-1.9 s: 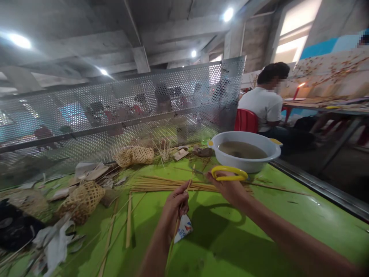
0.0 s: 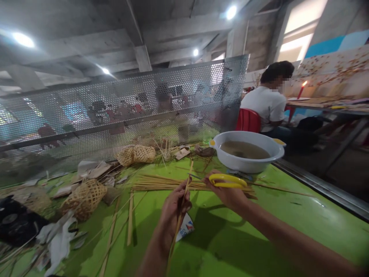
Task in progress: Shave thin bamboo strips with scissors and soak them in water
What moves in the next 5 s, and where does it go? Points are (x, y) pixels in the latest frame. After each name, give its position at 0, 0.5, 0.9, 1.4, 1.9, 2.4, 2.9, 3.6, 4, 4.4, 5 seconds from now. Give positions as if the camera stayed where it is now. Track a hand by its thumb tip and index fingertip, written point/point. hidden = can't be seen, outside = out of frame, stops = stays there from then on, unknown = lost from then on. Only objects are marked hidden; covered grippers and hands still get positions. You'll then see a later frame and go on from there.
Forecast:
yellow and red handled scissors: (219, 182) (223, 178) (221, 183) (216, 194) (217, 189) (219, 186) (222, 179) (215, 190) (215, 190) (215, 190) (218, 182)
right hand: (205, 181)/(206, 186) (206, 177)/(210, 183) (204, 180)/(208, 187) (200, 189)/(202, 195) (201, 184)/(206, 190) (202, 182)/(207, 189) (205, 178)/(210, 186) (200, 188)/(203, 193) (202, 189)/(203, 194) (202, 188)/(203, 193) (206, 181)/(207, 188)

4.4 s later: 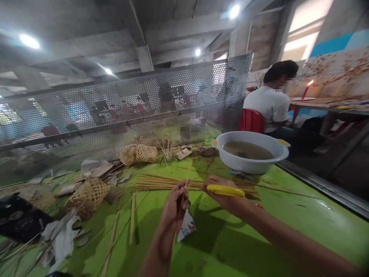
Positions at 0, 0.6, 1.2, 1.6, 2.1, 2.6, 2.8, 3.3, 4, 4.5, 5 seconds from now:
yellow and red handled scissors: (217, 190) (221, 183) (218, 190) (217, 192) (222, 184) (219, 187) (221, 183) (220, 185) (222, 183) stops
left hand: (187, 189)/(188, 183) (191, 189)/(189, 182) (192, 190)/(189, 187) (192, 190)/(190, 189) (193, 191)/(190, 187) (193, 191)/(191, 186) (193, 193)/(193, 184) (194, 193)/(196, 181) stops
right hand: (204, 189)/(205, 193) (208, 181)/(209, 188) (204, 188)/(206, 193) (203, 189)/(206, 194) (206, 182)/(210, 189) (204, 185)/(208, 190) (206, 182)/(209, 188) (205, 183)/(208, 188) (206, 181)/(212, 188) stops

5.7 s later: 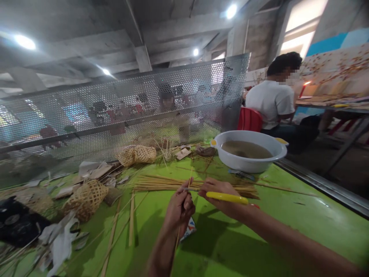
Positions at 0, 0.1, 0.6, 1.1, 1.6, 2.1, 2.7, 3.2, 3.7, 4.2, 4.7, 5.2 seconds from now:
yellow and red handled scissors: (219, 197) (221, 186) (224, 178) (224, 177) (217, 188) (216, 191) (224, 178) (220, 183) (216, 193) (219, 183) (230, 174) (216, 184)
thin bamboo strip: (184, 205) (185, 205) (187, 204) (187, 203) (185, 203) (185, 203) (186, 200) (186, 200) (186, 200) (188, 202) (198, 203) (189, 205)
left hand: (190, 189)/(193, 179) (192, 190)/(194, 181) (193, 192)/(196, 183) (193, 193)/(194, 181) (192, 190)/(193, 182) (192, 190)/(192, 182) (192, 191)/(194, 181) (191, 191)/(192, 180) (192, 191)/(192, 181) (195, 190)/(196, 184) (205, 196)/(204, 197) (195, 190)/(196, 187)
right hand: (202, 192)/(202, 196) (205, 183)/(208, 189) (209, 175)/(212, 182) (209, 175)/(212, 180) (204, 185)/(207, 191) (203, 187)/(205, 193) (208, 176)/(210, 181) (206, 180)/(209, 186) (203, 187)/(205, 192) (202, 184)/(206, 189) (209, 172)/(211, 174) (203, 184)/(209, 191)

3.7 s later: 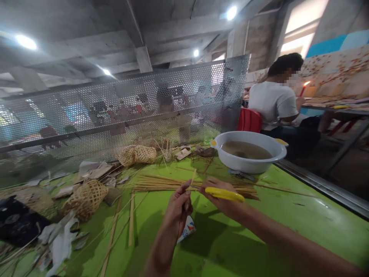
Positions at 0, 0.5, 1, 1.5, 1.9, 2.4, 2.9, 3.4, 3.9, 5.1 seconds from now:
yellow and red handled scissors: (216, 193) (219, 184) (230, 174) (216, 185) (214, 188) (227, 174) (236, 167) (224, 173) (220, 179) hidden
thin bamboo strip: (186, 200) (188, 202) (198, 203) (189, 205) (189, 201) (200, 202) (200, 198) (195, 194) stops
left hand: (192, 191)/(192, 182) (194, 190)/(196, 184) (205, 196)/(204, 197) (195, 190)/(196, 187) (194, 190)/(196, 188) (205, 196)/(199, 201) (204, 197)/(203, 198) (199, 193)/(198, 186) (198, 193)/(199, 186) (195, 192)/(199, 183)
right hand: (203, 187)/(205, 192) (202, 184)/(206, 190) (209, 173)/(211, 175) (203, 184)/(209, 192) (202, 186)/(204, 190) (209, 172)/(213, 177) (219, 161)/(223, 169) (209, 174)/(214, 181) (208, 177)/(215, 184) unknown

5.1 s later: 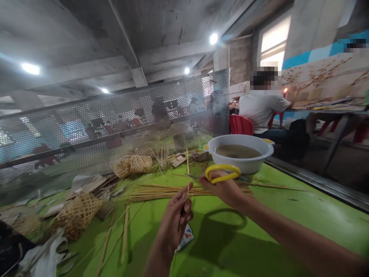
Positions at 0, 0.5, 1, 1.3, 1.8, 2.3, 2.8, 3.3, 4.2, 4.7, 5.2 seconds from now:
yellow and red handled scissors: hidden (209, 184) (207, 189) (209, 185) (216, 176) (209, 191) (211, 184) (212, 183) (221, 172) (215, 178) (217, 176)

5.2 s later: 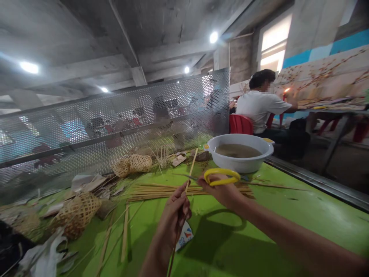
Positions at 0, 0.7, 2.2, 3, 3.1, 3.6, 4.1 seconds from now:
yellow and red handled scissors: (217, 175) (220, 173) (207, 186) (207, 187) (207, 187) (210, 180) (202, 192)
left hand: (188, 193)/(189, 183) (193, 194)/(193, 198) (188, 191)/(189, 191) (187, 192)/(189, 188) stops

